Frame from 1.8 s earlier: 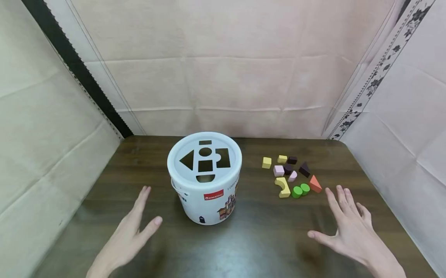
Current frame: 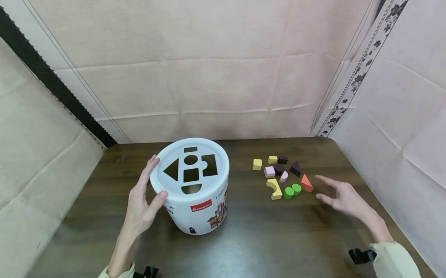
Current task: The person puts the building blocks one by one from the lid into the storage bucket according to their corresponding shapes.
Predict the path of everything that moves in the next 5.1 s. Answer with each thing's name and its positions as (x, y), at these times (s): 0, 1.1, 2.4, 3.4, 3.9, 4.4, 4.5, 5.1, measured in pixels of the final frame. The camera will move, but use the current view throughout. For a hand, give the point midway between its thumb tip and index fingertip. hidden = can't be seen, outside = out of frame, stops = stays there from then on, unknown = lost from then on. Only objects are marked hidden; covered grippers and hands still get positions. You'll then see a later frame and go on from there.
orange triangular block: (307, 183) (307, 184) (308, 180) (247, 152) (203, 153) (184, 154) (179, 156) (168, 162)
right hand: (314, 187) (308, 182) (309, 179) (255, 152) (212, 152) (191, 154) (186, 156) (173, 162)

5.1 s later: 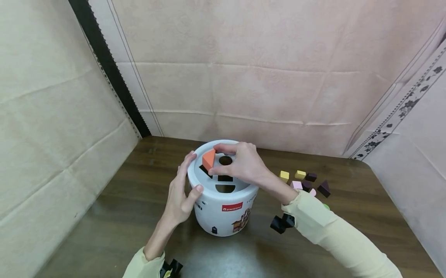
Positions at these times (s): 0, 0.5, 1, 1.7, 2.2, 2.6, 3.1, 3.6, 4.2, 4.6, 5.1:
green cylinder block: (326, 207) (326, 207) (326, 207) (326, 207) (326, 207) (326, 207) (326, 207) (325, 208) (327, 207) (326, 196) (311, 179)
right hand: (210, 160) (214, 151) (292, 131) (336, 182) (334, 203) (329, 206) (326, 206) (323, 207) (325, 207) (325, 196) (310, 180)

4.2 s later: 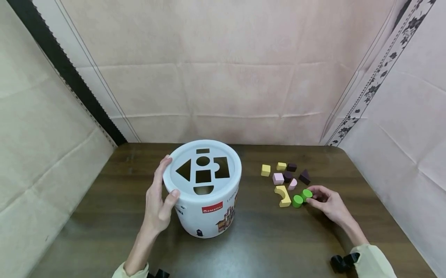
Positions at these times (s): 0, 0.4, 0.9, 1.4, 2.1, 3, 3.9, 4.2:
green cylinder block: (307, 195) (304, 185) (287, 171) (269, 157) (238, 151) (207, 153) hidden hidden
right hand: (306, 195) (304, 185) (288, 172) (268, 158) (237, 152) (207, 152) (226, 141) (267, 146)

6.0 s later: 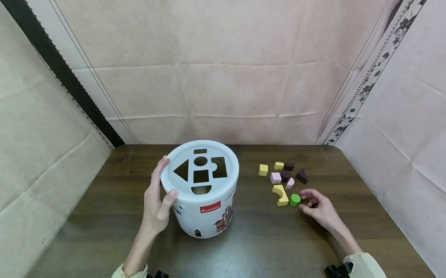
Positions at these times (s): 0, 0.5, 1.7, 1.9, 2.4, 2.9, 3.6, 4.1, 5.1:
green cylinder block: (295, 200) (294, 200) (290, 185) (287, 180) (269, 164) (247, 152) (218, 152) (207, 152) (200, 185)
right hand: (299, 200) (294, 200) (291, 186) (288, 181) (270, 166) (247, 153) (219, 153) (207, 153) (215, 143)

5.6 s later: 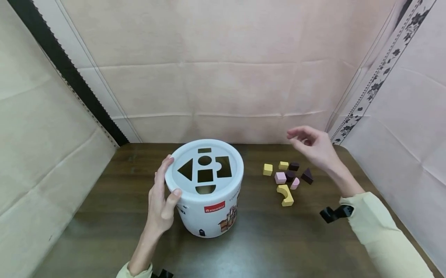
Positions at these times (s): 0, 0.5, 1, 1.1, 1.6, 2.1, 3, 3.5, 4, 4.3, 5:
dark purple triangular block: (307, 176) (307, 176) (307, 176) (307, 176) (307, 176) (309, 176) (309, 175) (305, 170) (298, 165) (290, 161) (252, 152)
right hand: (288, 138) (314, 158) (318, 168) (318, 169) (314, 174) (309, 175) (309, 174) (304, 170) (298, 164) (291, 160) (252, 152)

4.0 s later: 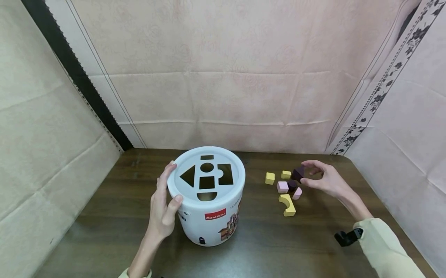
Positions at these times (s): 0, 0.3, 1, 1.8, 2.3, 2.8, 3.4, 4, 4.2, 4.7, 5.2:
dark purple triangular block: (298, 173) (291, 169) (252, 159) (189, 170) (186, 172) hidden hidden hidden hidden hidden hidden
right hand: (300, 172) (293, 168) (253, 159) (190, 171) (188, 174) (205, 159) (292, 168) (299, 190) (297, 192) (297, 192) (297, 196)

